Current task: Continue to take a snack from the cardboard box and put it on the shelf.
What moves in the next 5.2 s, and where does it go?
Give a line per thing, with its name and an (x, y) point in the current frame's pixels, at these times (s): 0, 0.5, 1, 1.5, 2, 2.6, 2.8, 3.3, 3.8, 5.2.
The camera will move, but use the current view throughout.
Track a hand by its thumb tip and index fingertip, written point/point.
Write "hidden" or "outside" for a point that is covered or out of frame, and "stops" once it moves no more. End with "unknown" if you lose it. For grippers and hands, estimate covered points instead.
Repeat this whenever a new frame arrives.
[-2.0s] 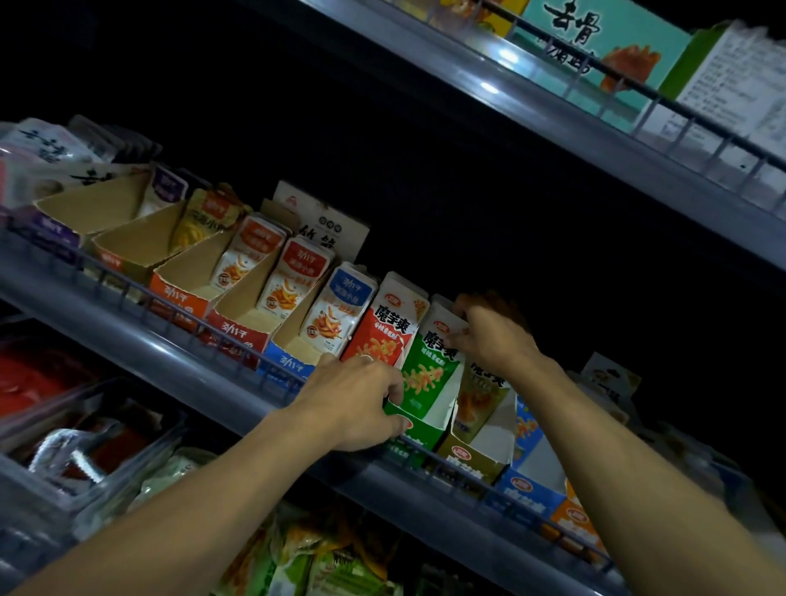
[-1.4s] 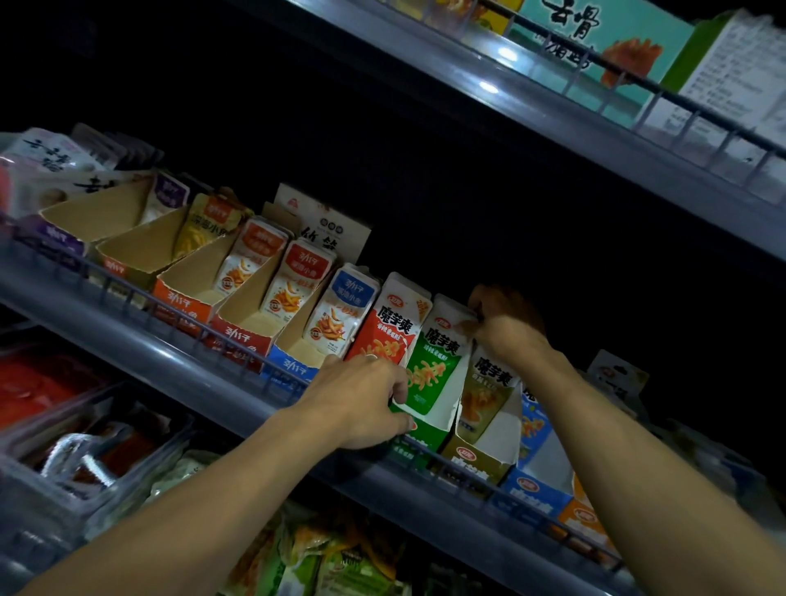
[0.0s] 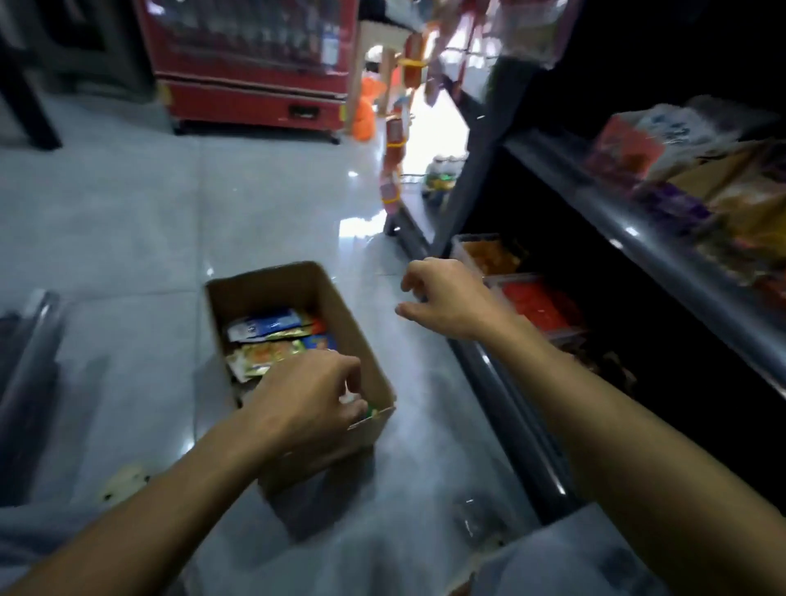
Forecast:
gold snack packets: (264, 356) (264, 356) (256, 368) (259, 367) (260, 330) (306, 322) (322, 309) (358, 270) (416, 274) (510, 275)
red snack packet: hidden hidden hidden hidden (303, 369) (361, 349) (366, 342) (371, 332) (406, 346) (453, 384)
gold snack packets: hidden hidden hidden hidden hidden (308, 276) (325, 263) (341, 220) (390, 209) (522, 214)
blue snack packet: (267, 326) (267, 326) (250, 333) (251, 348) (256, 329) (267, 296) (283, 273) (289, 228) (343, 203) hidden
left hand: (370, 397)/(358, 386) (249, 386)/(213, 359) (253, 375)/(226, 348) (250, 379)/(222, 351) (252, 381)/(227, 356) (289, 313)/(267, 334) (308, 294)/(314, 313) (356, 266)/(352, 253) (396, 239)/(400, 238) (510, 308)/(502, 264)
right hand: (392, 305)/(402, 290) (280, 348)/(289, 335) (249, 347)/(261, 327) (259, 376)/(260, 337) (282, 330)/(278, 333) (334, 311)/(336, 315) (353, 291)/(353, 305) (378, 246)/(377, 255) (433, 256)/(438, 232) (515, 262)/(522, 251)

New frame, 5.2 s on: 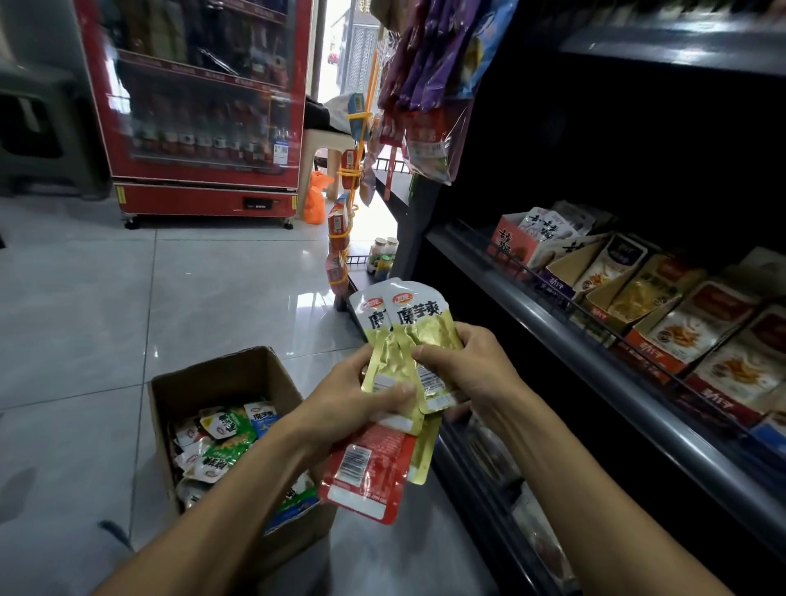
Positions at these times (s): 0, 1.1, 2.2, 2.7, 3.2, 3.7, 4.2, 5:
gold snack packets: (411, 362) (399, 300) (532, 374) (748, 422) outside outside outside outside
red snack packet: (372, 461) (392, 392) (464, 424) (644, 461) outside outside outside outside
gold snack packets: (415, 315) hidden (438, 318) (607, 340) outside outside outside outside
blue snack packet: hidden (349, 286) (448, 264) (659, 283) outside outside outside outside
left hand: (413, 391)/(406, 353) (386, 333)/(373, 314) (489, 358)/(479, 325) (683, 402)/(691, 383) outside outside outside outside
right hand: (414, 352)/(419, 343) (400, 327)/(404, 314) (516, 363)/(515, 345) (722, 397)/(722, 380) outside outside outside outside

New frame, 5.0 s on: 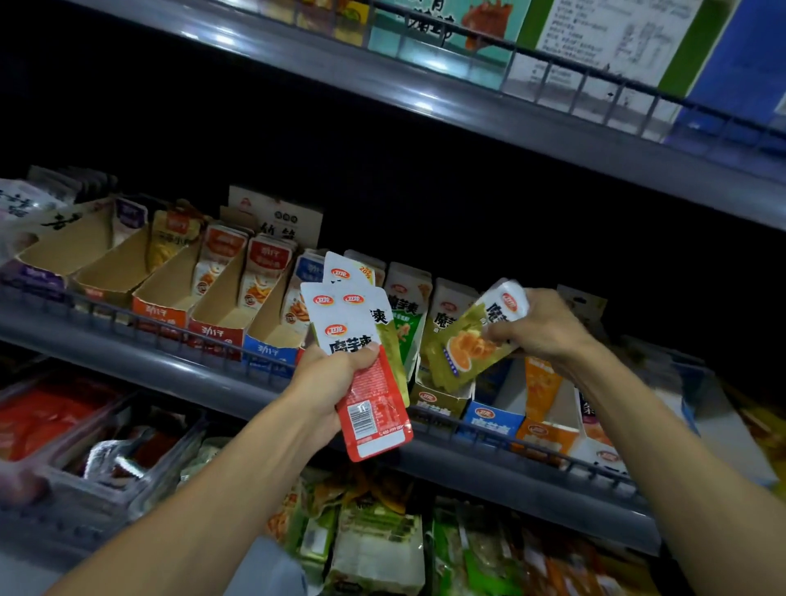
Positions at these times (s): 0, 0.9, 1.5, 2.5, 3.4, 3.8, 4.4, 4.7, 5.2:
gold snack packets: (473, 338) (442, 340) (441, 341) (438, 344) (384, 325) stops
red snack packet: (365, 393) (338, 407) (336, 406) (344, 409) (313, 358) (270, 351) (314, 339) (369, 279) (334, 310)
gold snack packets: (375, 338) (375, 354) (299, 343) (311, 342) (232, 371) (210, 368) (258, 361) (246, 364) (249, 361)
blue snack packet: (349, 272) (353, 281) (338, 292) (351, 294) (217, 280) (193, 276) (246, 274) (246, 281) (255, 277)
left hand: (381, 349)/(372, 341) (369, 370)/(362, 358) (370, 373)/(350, 368) (381, 379)/(357, 369) (261, 372)/(256, 349) (242, 366)/(243, 342) (284, 349)/(291, 339) (268, 356)/(275, 346) (271, 355)/(276, 344)
right hand: (482, 332)/(496, 325) (454, 325)/(469, 298) (446, 308)/(462, 294) (446, 319)/(447, 310) (379, 322)/(351, 312) (331, 348)/(337, 349) (377, 326)/(376, 335) (397, 250)/(405, 250) (358, 281)/(370, 269)

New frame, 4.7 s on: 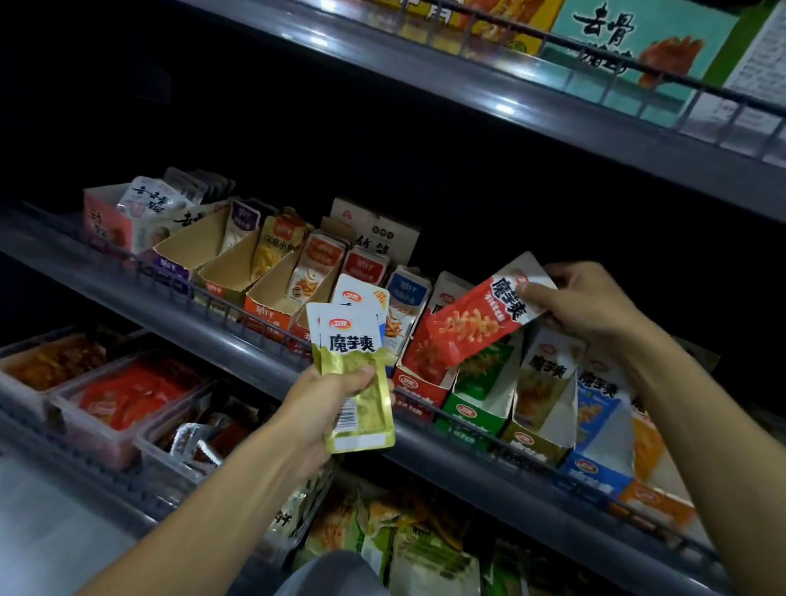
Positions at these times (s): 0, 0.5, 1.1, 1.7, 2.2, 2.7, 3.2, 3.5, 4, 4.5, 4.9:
red snack packet: (488, 310) (440, 335) (438, 333) (454, 322) stops
gold snack packets: (352, 379) (357, 377) (365, 389) (384, 414) (398, 415) (413, 375) (447, 379) (465, 379) (603, 368) (545, 389) (539, 384)
blue snack packet: (361, 296) (369, 293) (386, 302) (403, 305) (378, 330) (376, 325) (375, 332) (419, 316) (460, 345) (491, 361) (484, 376)
left hand: (376, 373)/(380, 364) (379, 373)/(382, 362) (388, 389)/(386, 375) (394, 388)/(395, 375) (383, 370)/(382, 366) (399, 393)/(388, 363) (375, 354)/(387, 350) (436, 375)/(430, 353) (457, 356)/(461, 362) (477, 367)/(483, 375) (473, 384)/(475, 392)
right hand: (511, 282)/(516, 282) (456, 306)/(468, 295) (463, 300)/(476, 294) (416, 360)/(413, 316) (426, 366)/(436, 361) (456, 329)/(457, 322) (481, 384)/(497, 401) (502, 375)/(499, 368) (643, 382)/(649, 390) (564, 385)/(571, 361) (564, 370)/(585, 362)

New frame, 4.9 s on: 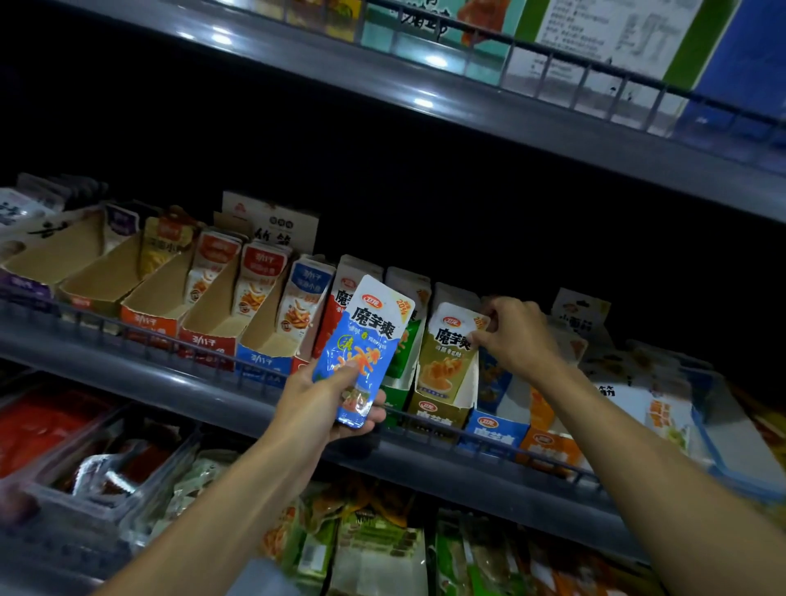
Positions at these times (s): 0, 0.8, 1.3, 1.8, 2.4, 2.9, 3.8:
blue snack packet: (364, 350) (473, 369) (571, 353) (507, 373) (501, 361) (506, 381) hidden
left hand: (361, 360)/(367, 368) (456, 390)/(460, 401) (501, 393)/(486, 392) (500, 417)/(487, 404) (494, 406)/(486, 405) (443, 394)/(426, 398) outside
right hand: (465, 335)/(484, 325) (502, 350)/(499, 346) (596, 337)/(598, 342) (518, 351)/(519, 343) (527, 330)/(533, 319) (453, 317)/(464, 306) outside

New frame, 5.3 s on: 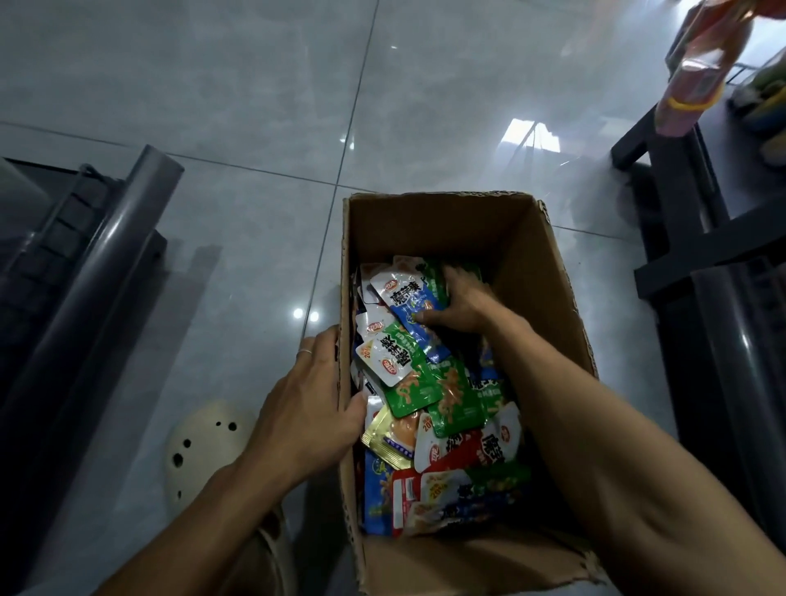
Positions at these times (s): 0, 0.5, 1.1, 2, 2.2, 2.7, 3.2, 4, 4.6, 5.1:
blue snack packets: (414, 313) (430, 356) (420, 393) (424, 347) (456, 329) (626, 423) hidden hidden hidden hidden
green snack packets: (405, 372) (405, 372) (410, 349) (384, 306) (417, 289) (564, 339) hidden hidden hidden hidden
left hand: (370, 382)/(352, 322) (369, 380)/(349, 316) (366, 381)/(347, 328) (362, 380)/(344, 327) (367, 381)/(340, 325) (515, 312)/(479, 305) outside unknown
right hand: (413, 316)/(438, 273) (432, 362)/(456, 348) (433, 411)/(440, 379) (423, 348)/(435, 324) (451, 329)/(458, 309) (578, 374)/(561, 344) outside unknown

